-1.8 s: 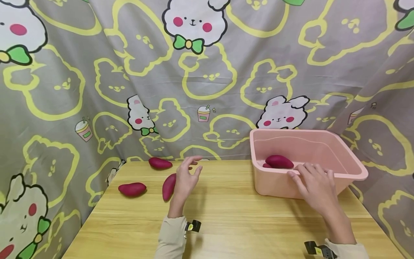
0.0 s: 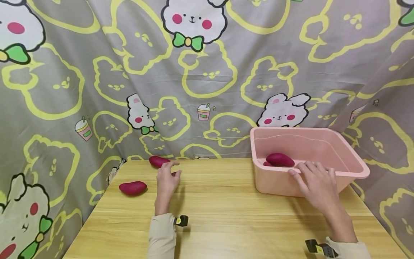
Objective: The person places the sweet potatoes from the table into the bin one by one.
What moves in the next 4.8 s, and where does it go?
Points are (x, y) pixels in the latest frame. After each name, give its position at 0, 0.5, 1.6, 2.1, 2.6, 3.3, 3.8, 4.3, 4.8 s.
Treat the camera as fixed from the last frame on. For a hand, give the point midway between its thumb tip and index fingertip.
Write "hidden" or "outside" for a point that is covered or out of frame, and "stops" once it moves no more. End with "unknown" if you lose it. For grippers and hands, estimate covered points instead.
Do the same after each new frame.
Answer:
purple sweet potato: (168, 185) (168, 185) (169, 181) (168, 181) (168, 182) (170, 179) (171, 175) (170, 169) (170, 167)
left hand: (179, 168) (175, 172) (173, 179) (173, 179) (173, 179) (176, 176) (176, 173) (174, 166) (176, 163)

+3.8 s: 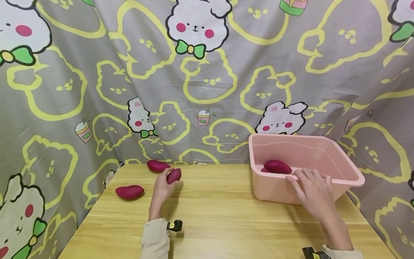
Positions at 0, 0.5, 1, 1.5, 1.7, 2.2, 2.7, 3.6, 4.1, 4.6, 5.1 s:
purple sweet potato: (173, 177) (172, 171) (173, 168) (172, 165) (171, 165) (174, 163) (177, 162) (186, 161) (196, 160) (211, 161) (224, 160)
left hand: (175, 177) (173, 170) (175, 167) (174, 164) (174, 162) (177, 160) (179, 158) (187, 159) (197, 158) (213, 159) (223, 161)

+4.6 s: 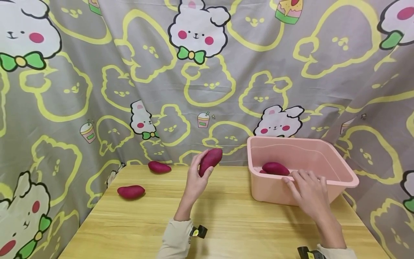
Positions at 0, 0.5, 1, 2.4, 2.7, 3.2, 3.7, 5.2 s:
purple sweet potato: (210, 161) (222, 160) (236, 159) (261, 161) (262, 162) (262, 165) hidden hidden
left hand: (211, 159) (221, 161) (234, 160) (262, 161) (264, 162) (267, 164) (267, 166) (235, 171)

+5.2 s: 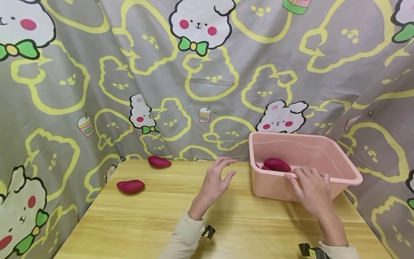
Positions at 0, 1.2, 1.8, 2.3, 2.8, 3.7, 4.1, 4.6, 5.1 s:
left hand: (237, 167) (201, 161) (182, 156) (168, 155) (157, 157) (140, 161) (138, 166) (139, 174) (139, 180)

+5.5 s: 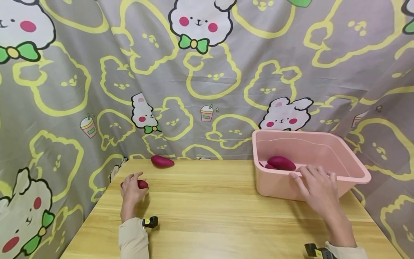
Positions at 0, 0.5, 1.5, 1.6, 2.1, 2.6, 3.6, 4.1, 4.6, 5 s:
purple sweet potato: (137, 185) (139, 184) (140, 181) (140, 180) (140, 177) (138, 176) (142, 172) (144, 169) (147, 165) (149, 164)
left hand: (142, 182) (141, 185) (143, 179) (143, 179) (141, 175) (138, 172) (142, 170) (145, 167) (149, 162) (151, 160)

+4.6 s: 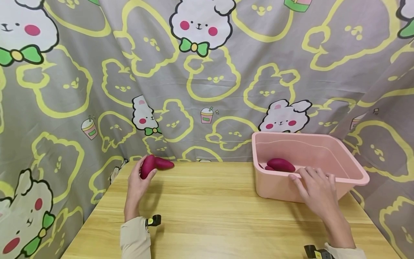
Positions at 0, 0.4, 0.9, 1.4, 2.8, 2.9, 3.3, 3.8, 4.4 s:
purple sweet potato: (148, 166) (149, 164) (155, 163) (163, 160) (181, 155) (183, 155) (191, 155) (197, 153) (207, 151)
left hand: (150, 164) (151, 161) (155, 161) (164, 158) (182, 155) (185, 154) (193, 154) (200, 153) (209, 151)

